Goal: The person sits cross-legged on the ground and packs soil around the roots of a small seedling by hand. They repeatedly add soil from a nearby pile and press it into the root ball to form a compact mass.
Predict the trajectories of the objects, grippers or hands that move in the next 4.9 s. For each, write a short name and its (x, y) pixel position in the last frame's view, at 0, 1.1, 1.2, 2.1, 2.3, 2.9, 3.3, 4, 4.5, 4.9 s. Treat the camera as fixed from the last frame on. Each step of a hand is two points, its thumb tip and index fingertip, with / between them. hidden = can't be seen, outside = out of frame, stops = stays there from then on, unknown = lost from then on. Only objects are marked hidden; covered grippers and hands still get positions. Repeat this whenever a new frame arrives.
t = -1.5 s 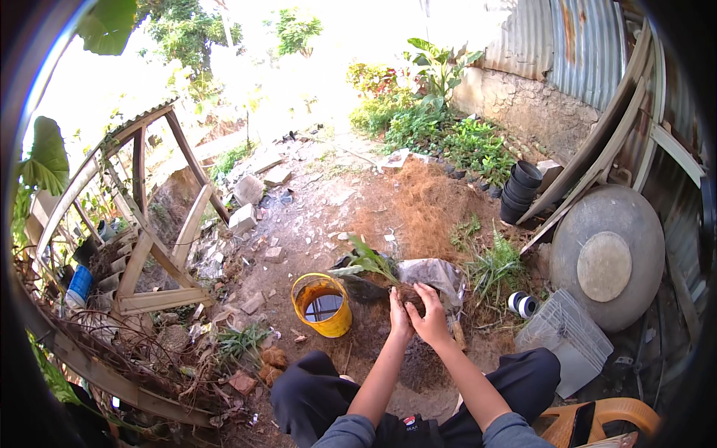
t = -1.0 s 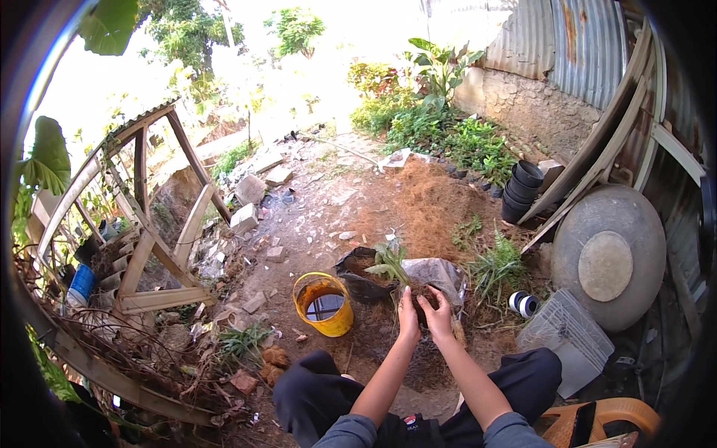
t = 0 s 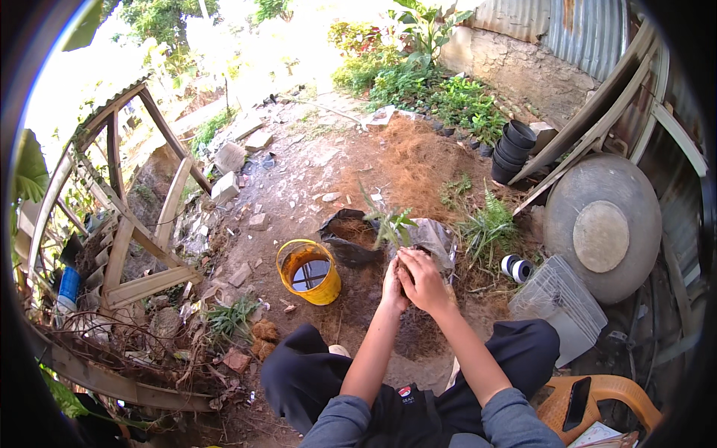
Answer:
seedling with soil root ball: (403, 260) (404, 264) (403, 265) (410, 271) (407, 272) (398, 267) (418, 263) (416, 263) (400, 283) (405, 305)
left hand: (395, 257)/(409, 250) (396, 258)/(408, 249) (395, 258)/(406, 250) (388, 257)/(406, 253) (386, 257)/(402, 253) (388, 259)/(406, 252) (400, 253)/(411, 247) (399, 257)/(416, 250) (388, 274)/(404, 269) (398, 287)/(409, 287)
right hand: (401, 271)/(401, 253) (404, 269)/(410, 249) (412, 265)/(414, 248) (414, 289)/(425, 282) (422, 293)/(426, 282) (399, 273)/(395, 260) (423, 260)/(429, 248) (415, 264)/(422, 250) (398, 288)/(407, 269) (390, 280)/(390, 273)

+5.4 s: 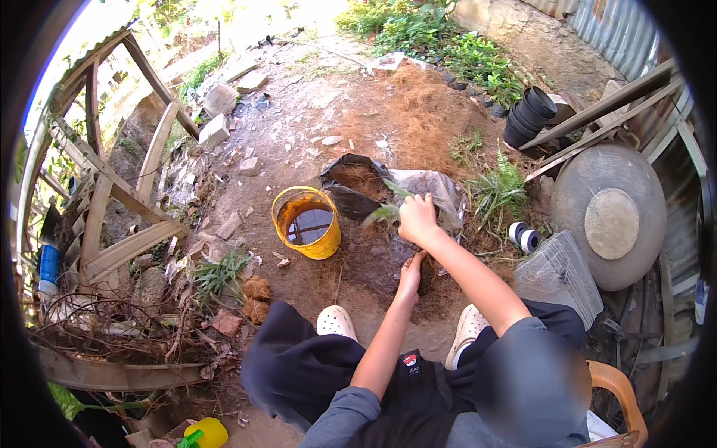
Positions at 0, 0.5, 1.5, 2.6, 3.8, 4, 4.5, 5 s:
seedling with soil root ball: (423, 272) (421, 269) (406, 255) (419, 260) (409, 249) (410, 246) (329, 172) (255, 232)
left hand: (421, 251)/(428, 251) (417, 250)/(428, 254) (395, 240)/(409, 236) (406, 243)/(423, 244) (395, 242)/(408, 235) (398, 240)/(413, 231) (310, 153)/(330, 151) (235, 218)/(248, 211)
right hand: (405, 224)/(408, 215) (436, 198)/(447, 197) (411, 264)/(412, 242) (429, 215)/(419, 214) (408, 260)/(404, 242) (410, 258)/(407, 241) (417, 177)/(407, 179) (311, 218)/(311, 225)

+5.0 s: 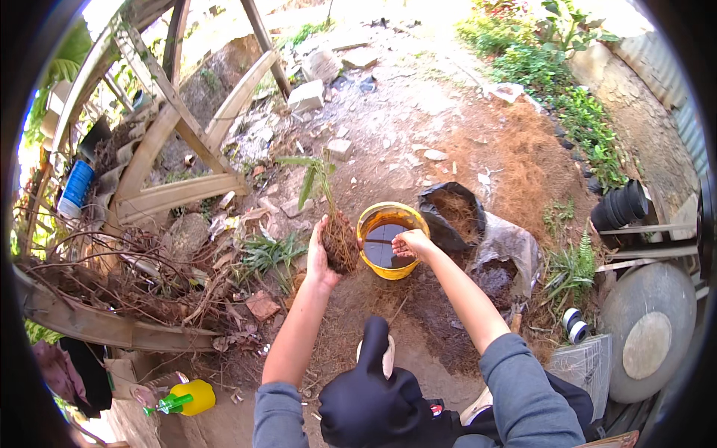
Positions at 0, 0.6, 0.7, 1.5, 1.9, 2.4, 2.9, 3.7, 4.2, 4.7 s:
seedling with soil root ball: (339, 241) (349, 258) (355, 255) (514, 272) (515, 303) (522, 308) (512, 300) (519, 306) (515, 305) (521, 310)
left hand: (322, 217)/(339, 214) (333, 237)/(347, 235) (339, 233)/(354, 230) (510, 240)/(526, 247) (508, 284)/(522, 274) (514, 286)/(532, 288) (510, 279)/(526, 280) (507, 287)/(526, 286) (504, 289)/(516, 286) (511, 285)/(523, 284)
right hand: (395, 236)/(392, 242) (394, 232)/(387, 241) (398, 225)/(391, 236) (531, 250)/(524, 243) (513, 310)/(514, 293) (541, 319)/(541, 295) (522, 335)/(545, 294) (521, 321)/(527, 300) (520, 314)/(530, 296) (523, 313)/(534, 296)

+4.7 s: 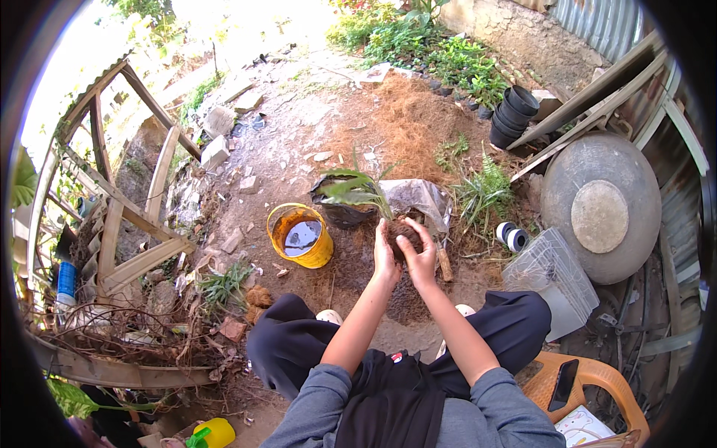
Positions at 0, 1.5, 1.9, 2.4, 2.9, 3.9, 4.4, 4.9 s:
seedling with soil root ball: (402, 236) (412, 251) (395, 248) (393, 237) (402, 236) (411, 227) (395, 238) (399, 242)
left hand: (380, 221)/(398, 217) (399, 231)/(421, 233) (390, 231)/(408, 226) (381, 224)/(400, 217) (379, 220)/(399, 214) (384, 216)/(403, 208) (378, 223)/(399, 211) (390, 222)/(405, 209)
right hand: (400, 237)/(406, 220) (411, 201)/(409, 199) (396, 227)/(395, 217) (387, 248)/(388, 227) (396, 239)/(405, 221) (406, 229)/(417, 209) (384, 252)/(383, 232) (393, 245)/(390, 230)

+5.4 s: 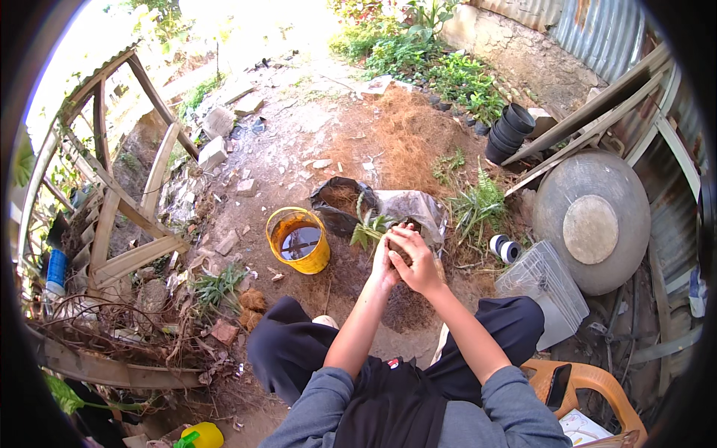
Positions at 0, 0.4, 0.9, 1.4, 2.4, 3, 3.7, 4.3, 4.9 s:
seedling with soil root ball: (400, 248) (405, 247) (399, 237) (406, 238) (403, 256) (398, 267) (400, 249) (391, 247) (408, 246)
left hand: (387, 229)/(403, 224) (387, 226)/(397, 221) (386, 228)/(402, 217) (383, 223)/(400, 220) (391, 239)/(403, 235) (390, 244)/(403, 242) (379, 235)/(398, 232) (376, 240)/(392, 230) (385, 234)/(399, 228)
right hand: (393, 253)/(395, 235) (415, 237)/(409, 228) (391, 251)/(387, 232) (400, 240)/(405, 223) (415, 236)/(409, 226) (406, 213)/(407, 219) (393, 255)/(405, 232) (383, 261)/(383, 242) (406, 245)/(413, 231)

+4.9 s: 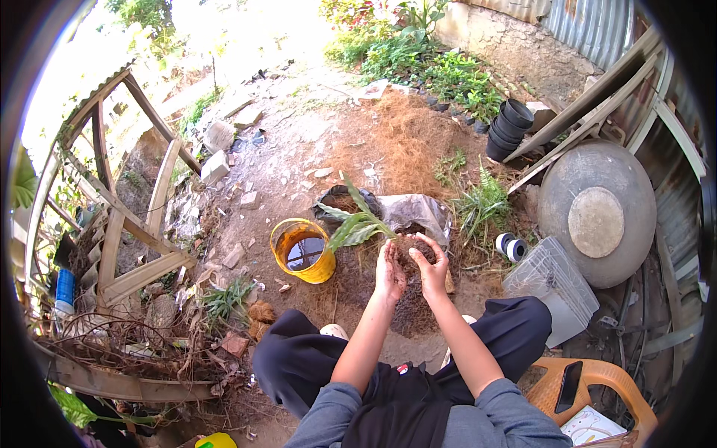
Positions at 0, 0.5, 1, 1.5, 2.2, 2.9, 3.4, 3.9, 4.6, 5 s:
right hand: (408, 252)/(415, 236) (396, 263)/(403, 244) (395, 265)/(390, 252) (408, 260)/(413, 244) (409, 253)/(409, 238) (397, 264)/(398, 247) (401, 254)/(409, 236) (393, 260)/(391, 241) (402, 258)/(411, 238) (392, 266)/(388, 249)

